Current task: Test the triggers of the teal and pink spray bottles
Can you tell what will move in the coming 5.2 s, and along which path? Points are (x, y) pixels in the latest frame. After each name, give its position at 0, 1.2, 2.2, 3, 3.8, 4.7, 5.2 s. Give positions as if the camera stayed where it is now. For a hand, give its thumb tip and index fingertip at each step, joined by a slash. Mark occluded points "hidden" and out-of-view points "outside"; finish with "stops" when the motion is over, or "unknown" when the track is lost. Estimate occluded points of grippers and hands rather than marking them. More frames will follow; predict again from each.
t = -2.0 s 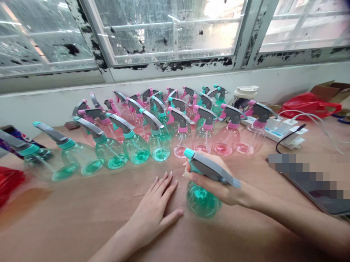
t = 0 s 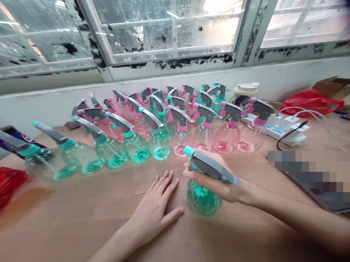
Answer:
teal spray bottle: (204, 185) (155, 198) (23, 176) (17, 178) (18, 168) stops
teal spray bottle: (48, 160) (48, 160) (48, 160) (34, 184) (177, 200) (196, 181) (196, 182)
left hand: (182, 210)/(179, 181) (163, 216)/(150, 191) (2, 184)/outside outside (184, 235)/(173, 192) (188, 219)/(185, 177) (183, 201)/(186, 178)
right hand: (190, 176)/(188, 174) (95, 225)/(122, 170) outside/(20, 157) outside/(24, 169) (154, 218)/(154, 182) (183, 174)/(172, 160) (178, 171)/(177, 166)

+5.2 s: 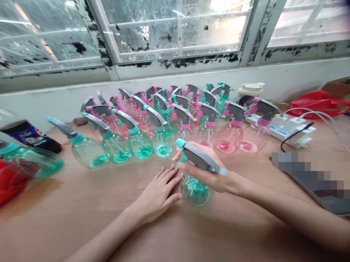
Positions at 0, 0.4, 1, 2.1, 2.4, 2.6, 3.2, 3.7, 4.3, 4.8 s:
right hand: (180, 166)/(179, 162) (183, 166)/(176, 156) (185, 167)/(175, 152) (182, 167)/(184, 164) (184, 168)/(176, 155) (185, 168)/(176, 152) (185, 169)/(178, 159) (184, 171)/(176, 159) (185, 167)/(178, 154) (185, 168)/(176, 152)

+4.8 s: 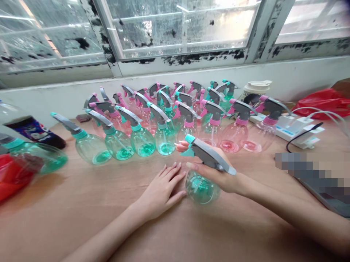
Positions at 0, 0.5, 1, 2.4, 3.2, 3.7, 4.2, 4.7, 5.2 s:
teal spray bottle: (203, 175) (203, 175) (204, 176) (205, 175) (205, 174) (205, 176) (162, 193) (64, 221) (59, 170)
left hand: (186, 194)/(187, 175) (185, 193)/(187, 176) (186, 194)/(187, 176) (186, 194)/(187, 175) (186, 193)/(188, 177) (187, 201)/(187, 172) (170, 216)/(160, 178) (77, 228)/(71, 205) (57, 179)/(44, 169)
right hand: (189, 166)/(180, 150) (190, 168)/(180, 153) (190, 168)/(192, 164) (192, 166)/(181, 154) (191, 166)/(183, 151) (190, 169)/(184, 150) (138, 184)/(138, 170) outside/(29, 200) (42, 131)/(59, 125)

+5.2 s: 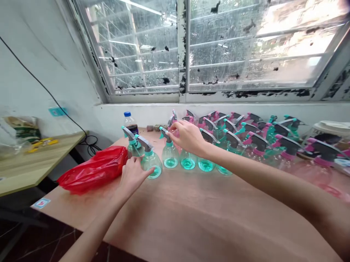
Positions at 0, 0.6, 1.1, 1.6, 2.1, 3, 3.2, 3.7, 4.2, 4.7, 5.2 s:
teal spray bottle: (151, 160) (151, 152) (152, 147) stops
teal spray bottle: (170, 151) (169, 152) (176, 172) (229, 201) (306, 229) (287, 193) (288, 193) (291, 195) (290, 194) (290, 194) (294, 198)
left hand: (153, 166)/(144, 156) (152, 157)/(145, 150) (159, 166)/(153, 159) (237, 220)/(224, 190) outside/(307, 216) (251, 206)/(247, 190) stops
right hand: (168, 133)/(172, 131) (164, 135)/(169, 137) (169, 152)/(176, 155) (232, 182)/(239, 185) (339, 226)/(312, 196) (285, 172)/(281, 170) (286, 173)/(288, 174) (287, 176)/(282, 169) (285, 177)/(275, 167) (287, 178)/(279, 171) (290, 180)/(296, 183)

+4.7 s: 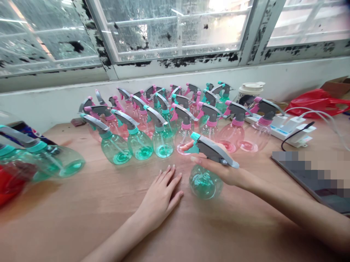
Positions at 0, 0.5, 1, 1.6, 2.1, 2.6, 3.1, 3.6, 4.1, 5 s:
right hand: (193, 160)/(188, 153) (192, 163)/(199, 165) (194, 169)/(187, 157) (194, 168)/(187, 158) (193, 168)/(191, 162) (193, 167)/(190, 159) (193, 166)/(189, 157) (193, 167)/(189, 157) (192, 165)/(200, 166) (193, 167)/(186, 155)

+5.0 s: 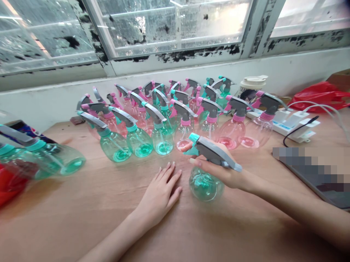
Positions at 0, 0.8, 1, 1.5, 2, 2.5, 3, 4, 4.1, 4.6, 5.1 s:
teal spray bottle: (207, 173) (206, 173) (206, 173) (182, 184) (84, 210) (83, 167) (86, 154) (84, 150) stops
teal spray bottle: (114, 143) (114, 143) (114, 143) (114, 143) (114, 143) (114, 143) (114, 148) (170, 186) (179, 186) (205, 179) (202, 175)
left hand: (179, 188)/(181, 172) (179, 188)/(181, 172) (179, 188)/(181, 172) (180, 204)/(175, 173) (104, 212)/(92, 186) (90, 172)/(74, 161) (91, 159)/(75, 152) (168, 215)/(162, 177) (180, 215)/(175, 177) (209, 212)/(200, 170) (185, 200)/(181, 168)
right hand: (192, 164)/(185, 152) (191, 163)/(189, 155) (192, 162)/(186, 154) (160, 173)/(159, 159) (7, 231)/(42, 185) (77, 148)/(91, 141) (91, 131)/(107, 128) (154, 197)/(161, 174) (181, 209)/(172, 166) (193, 171)/(188, 160) (194, 164)/(184, 154)

